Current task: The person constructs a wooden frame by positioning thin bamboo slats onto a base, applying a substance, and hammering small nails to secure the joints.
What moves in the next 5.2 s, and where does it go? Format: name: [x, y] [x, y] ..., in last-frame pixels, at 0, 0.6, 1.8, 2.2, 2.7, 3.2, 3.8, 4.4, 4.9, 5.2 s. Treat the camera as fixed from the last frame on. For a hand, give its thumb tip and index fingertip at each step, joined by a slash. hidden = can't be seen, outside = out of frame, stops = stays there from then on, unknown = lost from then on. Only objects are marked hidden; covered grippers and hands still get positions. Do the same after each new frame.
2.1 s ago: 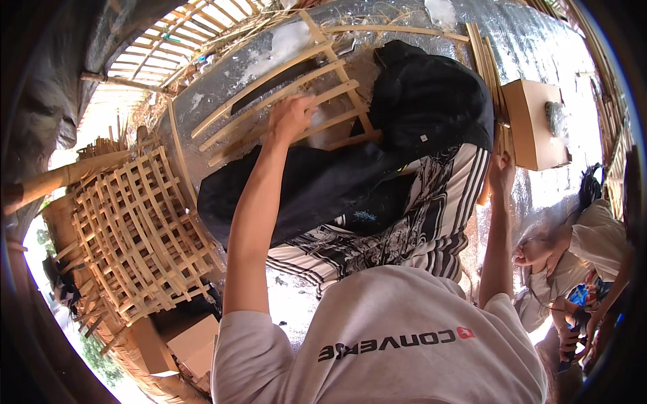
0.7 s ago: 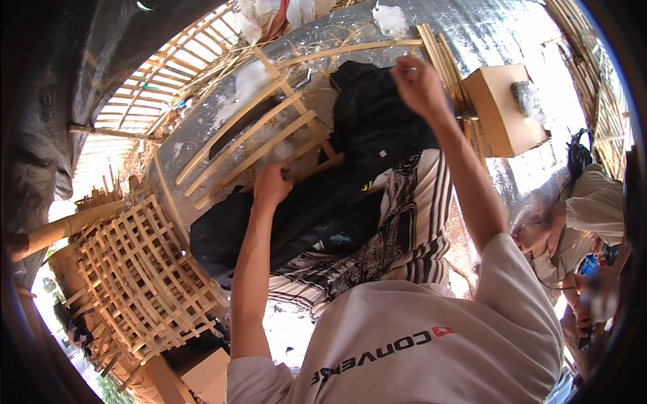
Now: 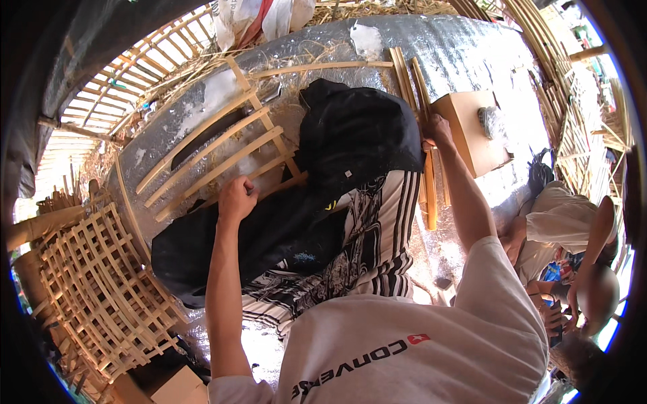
partly built bamboo slat frame: [224, 139] [224, 139] [221, 137] [220, 137] [176, 109] [175, 84] [224, 127] [219, 126] [211, 125] [207, 99]
single thin bamboo slat: [426, 111] [490, 85] [195, 134] [171, 132] [106, 125] [205, 153] [260, 170] [253, 177] [225, 146] [136, 158]
left hand: [257, 191]/[248, 190] [263, 187]/[251, 188] [184, 152]/[184, 166] [161, 153]/[164, 167] [126, 159]/[128, 176] [180, 177]/[177, 196] [253, 180]/[237, 177] [248, 189]/[233, 202] [213, 193]/[205, 201] [172, 181]/[162, 175]
right hand: [420, 122]/[428, 121] [502, 61]/[498, 56] [285, 146]/[294, 142] [277, 142]/[287, 145] [243, 112]/[254, 114] [270, 70]/[264, 81] [276, 135]/[271, 136] [316, 99]/[324, 95] [324, 110]/[319, 108] [327, 130]/[327, 116]

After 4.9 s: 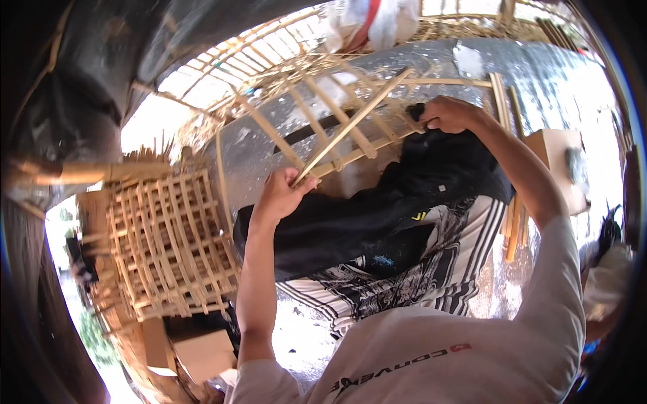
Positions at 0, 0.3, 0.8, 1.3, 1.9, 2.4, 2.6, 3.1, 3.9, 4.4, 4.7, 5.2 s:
partly built bamboo slat frame: [329, 116] [332, 91] [384, 46] [445, 49] [395, 79] stops
single thin bamboo slat: [339, 138] [250, 127] [278, 78] [340, 117] [261, 141] [297, 147] [304, 157] [334, 100] [417, 111] [409, 122] [418, 124] [411, 117]
left hand: [318, 177]/[308, 184] [283, 156]/[273, 150] [280, 93]/[270, 98] [331, 134]/[327, 117] [264, 151]/[255, 141] [302, 148]/[289, 151] [312, 152]/[299, 156] [307, 77]/[317, 78] [354, 149]/[358, 149] [353, 137]/[355, 149] [353, 137]/[357, 148] [352, 133]/[355, 139]
right hand: [433, 127]/[429, 124] [435, 146]/[437, 133] [409, 101]/[420, 116] [416, 84]/[420, 102] [353, 128]/[356, 137] [364, 148]/[366, 145] [378, 146]/[385, 138] [368, 130]/[376, 111] [390, 118]/[396, 115] [400, 132]/[404, 122] [435, 158]/[442, 148] [379, 148]/[384, 121]

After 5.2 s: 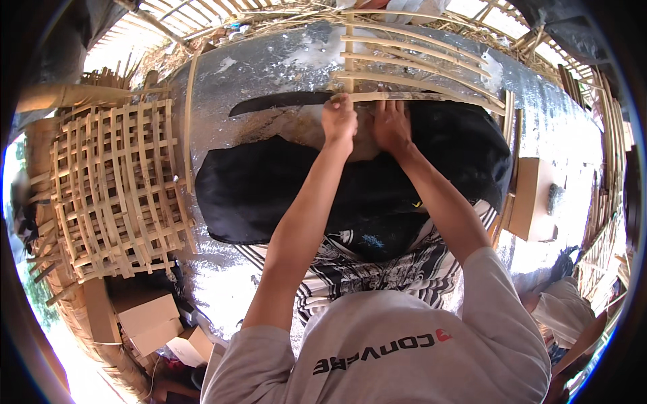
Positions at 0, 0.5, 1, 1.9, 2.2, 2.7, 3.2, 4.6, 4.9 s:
single thin bamboo slat: [414, 96] [419, 99] [413, 113] [411, 112] [413, 115] [413, 116] [413, 108] [411, 112] [417, 115]
left hand: [346, 94]/[346, 102] [348, 95]/[345, 108] [349, 95]/[349, 110] [327, 113]/[333, 97] [333, 116]/[333, 97] [332, 118]/[336, 97] [341, 111]/[341, 101] [356, 132]/[356, 108] [376, 138]/[371, 106]
right hand: [369, 117]/[382, 92] [419, 125]/[429, 116] [421, 134]/[428, 114] [367, 111]/[358, 100] [366, 114]/[360, 103] [365, 114]/[360, 104] [368, 113]/[359, 105] [366, 114]/[358, 102] [374, 113]/[373, 93]

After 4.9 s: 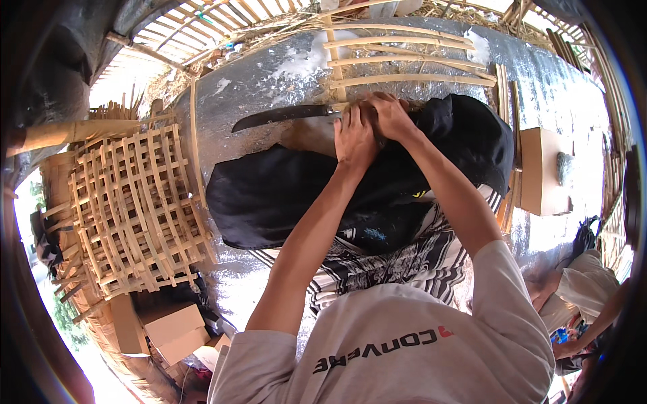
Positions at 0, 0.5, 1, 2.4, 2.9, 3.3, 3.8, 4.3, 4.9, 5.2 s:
left hand: [374, 133]/[364, 103] [379, 129]/[372, 103] [383, 138]/[374, 110] [384, 133]/[379, 104] [383, 135]/[380, 106] stops
right hand: [369, 110]/[365, 91] [391, 115]/[382, 100] [394, 118]/[384, 103] [393, 118]/[387, 101] [394, 121]/[388, 103] [394, 114]/[387, 103] [396, 116]/[388, 102] [395, 119]/[388, 107] [395, 120]/[388, 109] [397, 113]/[391, 98]

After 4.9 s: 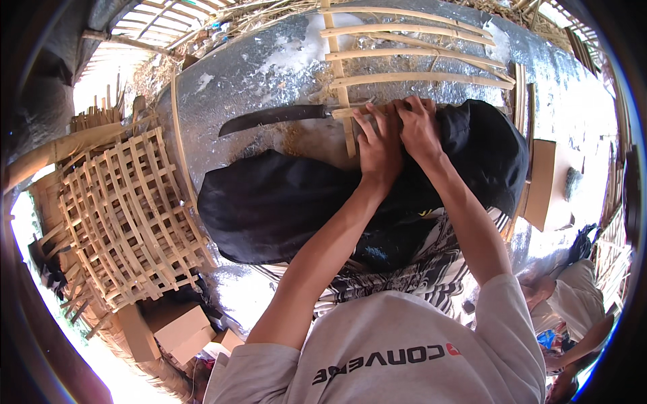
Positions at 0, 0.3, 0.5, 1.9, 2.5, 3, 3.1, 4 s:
single thin bamboo slat: [419, 107] [422, 105] [410, 105] [404, 103] [404, 103] [400, 102] [401, 101] [410, 104]
left hand: [391, 138]/[387, 107] [392, 135]/[391, 103] [379, 132]/[381, 100] [377, 128]/[382, 98] [372, 129]/[380, 97] [377, 129]/[381, 99] [375, 129]/[380, 98] [389, 137]/[373, 106]
right hand: [403, 118]/[396, 106] [406, 113]/[400, 95] [439, 100]/[442, 80] [592, 201]/[590, 191] [573, 177]/[571, 179] [580, 184]/[576, 181] [581, 186]/[578, 182] [445, 111]/[440, 103]

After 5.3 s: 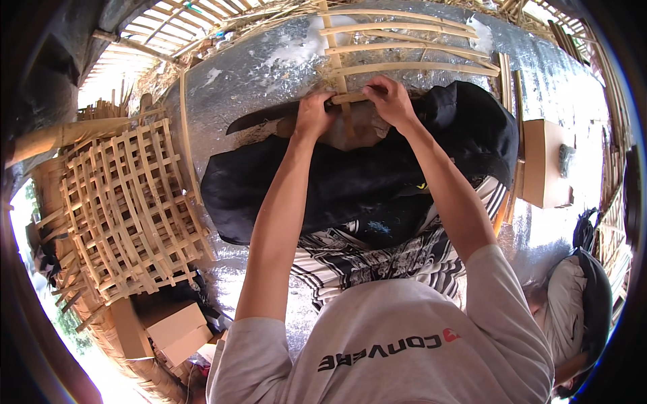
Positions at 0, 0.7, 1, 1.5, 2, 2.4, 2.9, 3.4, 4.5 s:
hammer with orange handle: [506, 197] [506, 197] [506, 197] [506, 197] [506, 197] [506, 197] [506, 197] [506, 197] [501, 215]
left hand: [337, 107]/[338, 93] [344, 109]/[336, 88] [344, 101]/[341, 96] [344, 103]/[342, 95] [344, 103]/[344, 94] [326, 96]/[329, 84] [346, 101]/[340, 88] [340, 98]/[336, 88] [348, 96]/[340, 97]
right hand: [365, 90]/[368, 86] [365, 90]/[368, 86] [364, 88]/[365, 84] [354, 92]/[354, 88] [353, 92]/[354, 89] [352, 92]/[352, 89] [353, 92]/[353, 90] [353, 92]/[352, 90] [504, 194]/[511, 187]

